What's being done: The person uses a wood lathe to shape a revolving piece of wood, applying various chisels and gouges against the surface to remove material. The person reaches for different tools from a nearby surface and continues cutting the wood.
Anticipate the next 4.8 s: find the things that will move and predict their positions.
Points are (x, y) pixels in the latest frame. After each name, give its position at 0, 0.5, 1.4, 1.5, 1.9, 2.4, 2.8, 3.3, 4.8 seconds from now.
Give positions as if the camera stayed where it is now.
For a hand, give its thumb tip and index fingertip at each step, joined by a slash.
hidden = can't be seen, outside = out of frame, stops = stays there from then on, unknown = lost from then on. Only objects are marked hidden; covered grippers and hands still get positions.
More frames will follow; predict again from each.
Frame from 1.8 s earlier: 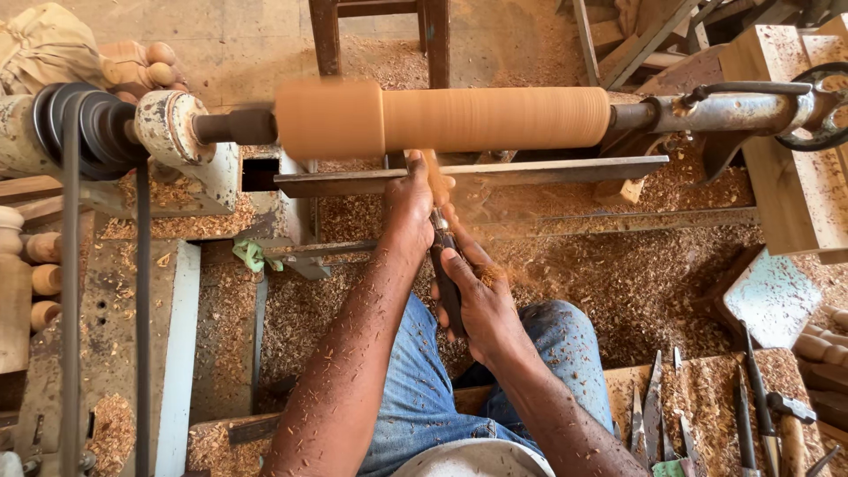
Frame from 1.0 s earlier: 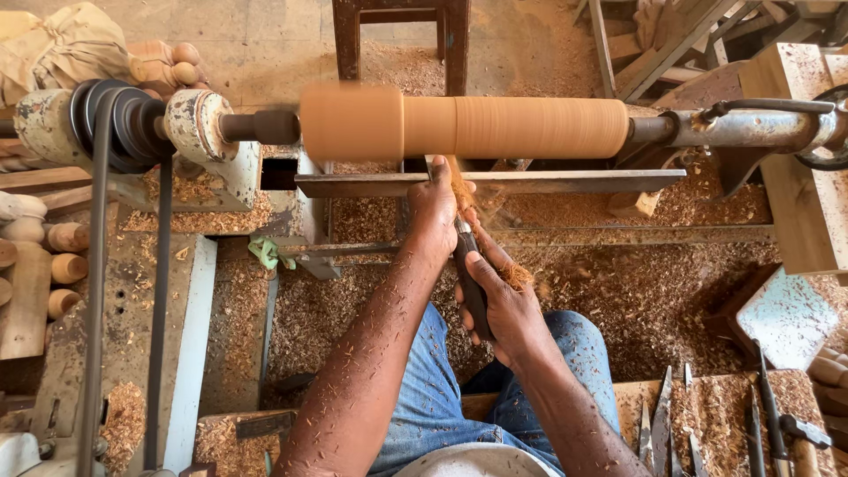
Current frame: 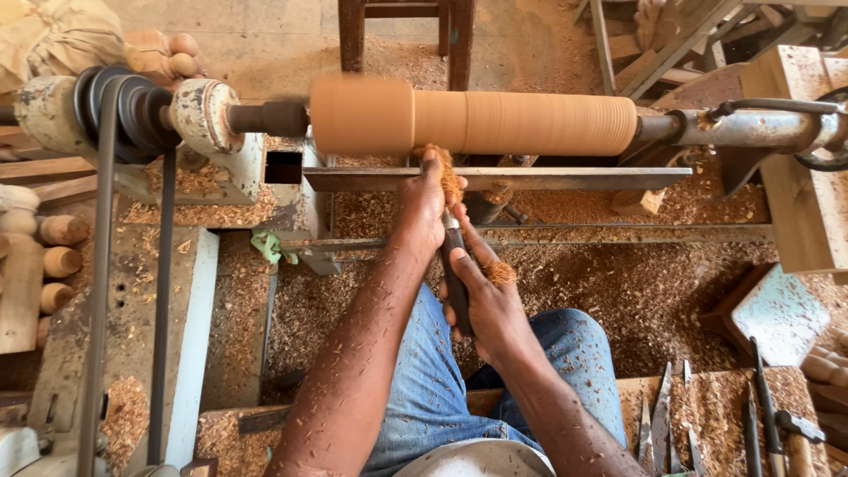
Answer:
left hand: (431, 151)/(451, 168) (428, 152)/(446, 172) (433, 154)/(453, 176) (435, 153)/(459, 181) (438, 152)/(462, 182) (435, 153)/(460, 181) (428, 153)/(447, 176) (426, 155)/(441, 171) (416, 171)/(428, 180)
right hand: (459, 252)/(463, 212) (444, 257)/(453, 210) (461, 256)/(464, 214) (465, 257)/(468, 215) (473, 256)/(473, 217) (471, 253)/(470, 213) (453, 256)/(458, 217) (437, 257)/(448, 212) (467, 245)/(465, 201)

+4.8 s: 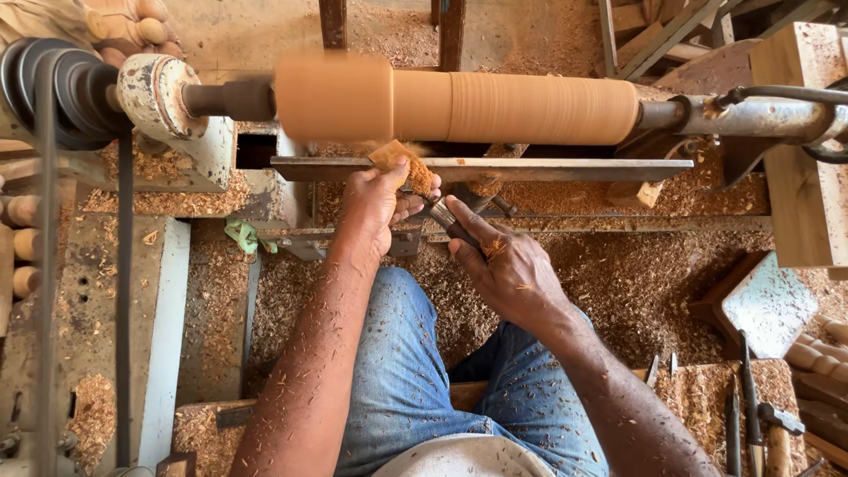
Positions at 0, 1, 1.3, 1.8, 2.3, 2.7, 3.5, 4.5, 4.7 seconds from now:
wide flat chisel with dark wooden handle: (449, 220) (481, 187) (486, 179) (488, 174) (474, 198) (464, 209) (482, 257) (755, 474) (755, 474)
left hand: (403, 158)/(416, 168) (410, 154)/(418, 154) (414, 153)/(427, 160) (418, 150)/(433, 167) (417, 155)/(431, 176) (417, 157)/(430, 182) (442, 210)/(453, 222) (618, 319)/(630, 317) (584, 319)/(575, 314)
right hand: (454, 244)/(454, 195) (489, 208)/(473, 166) (501, 199)/(475, 160) (503, 198)/(478, 155) (480, 220)/(471, 173) (467, 236)/(467, 185) (485, 288)/(495, 247) (687, 407)/(727, 378) (636, 376)/(668, 346)

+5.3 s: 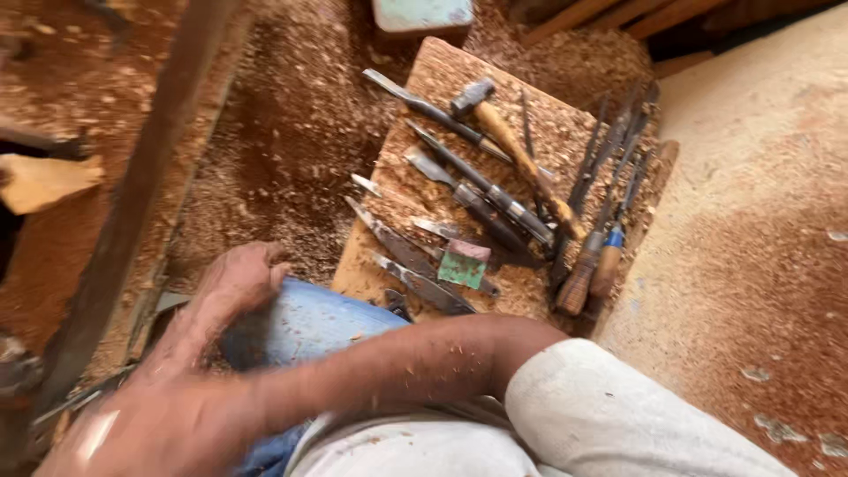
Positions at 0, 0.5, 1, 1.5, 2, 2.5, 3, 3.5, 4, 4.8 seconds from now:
long flat steel turning tool with pointed tip: (432, 291) (432, 291) (432, 291) (479, 318) (429, 340) (173, 366) (177, 322) (159, 341) (187, 280) (175, 303)
left hand: (276, 271)/(270, 256) (507, 375)/(455, 275) outside outside (328, 409)/(305, 375) (7, 251)/(70, 236) outside/(66, 213) outside/(53, 201) outside/(67, 205) outside/(62, 202)
right hand: (242, 349)/(207, 325) (221, 322)/(194, 297) (402, 218)/(399, 202) (465, 303)/(472, 288) (418, 311)/(425, 308) (271, 386)/(225, 318) (224, 351)/(204, 290) (192, 393)/(170, 321) (228, 301)/(199, 251) (227, 337)/(203, 277)

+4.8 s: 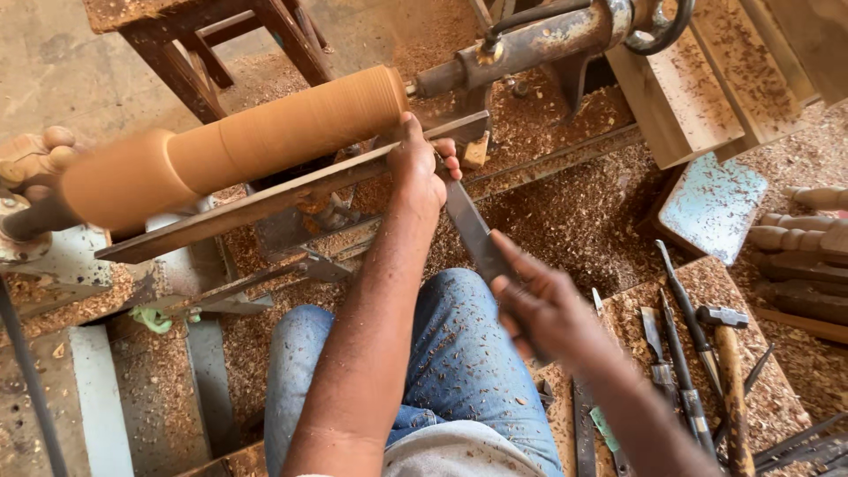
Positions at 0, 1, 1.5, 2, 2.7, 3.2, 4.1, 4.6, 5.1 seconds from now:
long flat steel turning tool with pointed tip: (478, 242) (479, 241) (464, 248) (485, 243) (518, 210) (484, 242) (488, 219) (438, 257) (425, 258)
left hand: (407, 114)/(436, 134) (397, 119)/(429, 138) (408, 117)/(436, 138) (399, 123)/(436, 146) (385, 132)/(427, 140) (398, 121)/(432, 141) (380, 149)/(420, 159) (376, 135)/(415, 156) (379, 131)/(417, 157)
right hand: (502, 290)/(499, 241) (501, 283)/(497, 239) (482, 301)/(485, 254) (509, 287)/(505, 243) (553, 237)/(526, 198) (506, 293)/(498, 242) (537, 279)/(510, 231) (460, 304)/(465, 253) (442, 309)/(452, 255)

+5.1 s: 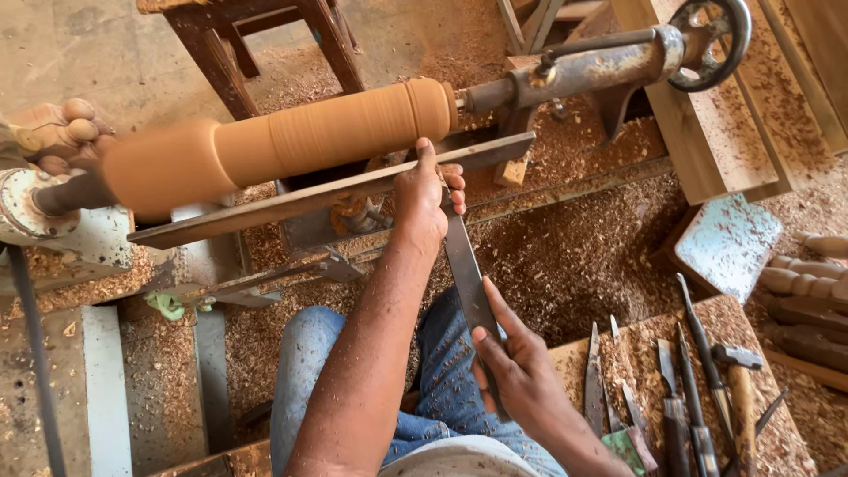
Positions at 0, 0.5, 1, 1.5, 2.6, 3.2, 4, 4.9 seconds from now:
long flat steel turning tool with pointed tip: (468, 281) (496, 272) (465, 284) (491, 269) (440, 292) (490, 265) (485, 265) (524, 263)
left hand: (422, 141)/(456, 171) (414, 149)/(436, 158) (430, 141)/(459, 172) (418, 138)/(434, 152) (438, 139)/(457, 164) (417, 142)/(456, 169) (410, 140)/(438, 155) (438, 140)/(475, 159)
right hand: (476, 333)/(486, 277) (515, 318)/(513, 268) (470, 345)/(489, 290) (512, 315)/(514, 264) (439, 347)/(463, 281) (516, 319)/(512, 267) (500, 311)/(504, 260) (559, 302)/(547, 254)

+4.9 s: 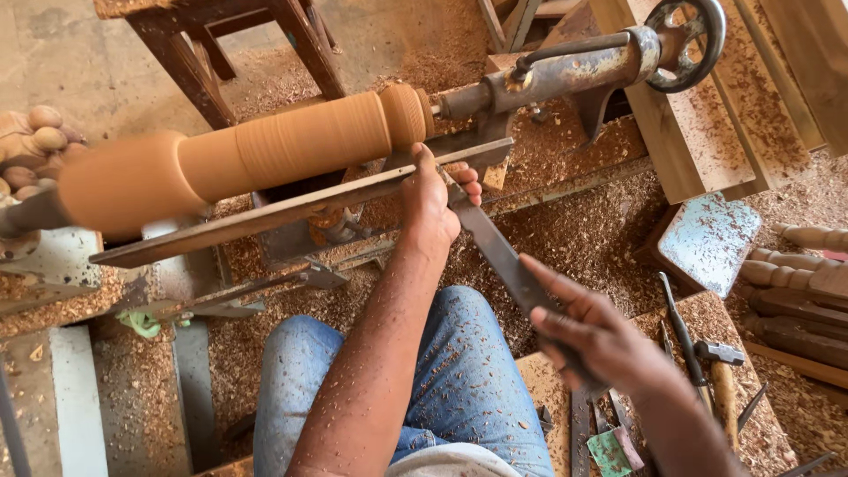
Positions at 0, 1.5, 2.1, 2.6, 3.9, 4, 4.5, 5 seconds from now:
long flat steel turning tool with pointed tip: (507, 269) (481, 277) (467, 293) (469, 281) (439, 288) (439, 289) (456, 283) (325, 317)
left hand: (418, 144)/(457, 163) (387, 151)/(417, 166) (390, 149)/(413, 162) (384, 155)/(431, 177) (385, 148)/(416, 169) (387, 149)/(414, 164) (373, 155)/(416, 176) (261, 187)/(296, 199)
right hand: (542, 311)/(530, 260) (517, 321)/(506, 265) (486, 339)/(484, 278) (497, 337)/(492, 280) (452, 346)/(458, 287) (447, 346)/(454, 285) (467, 329)/(458, 274) (314, 385)/(334, 316)

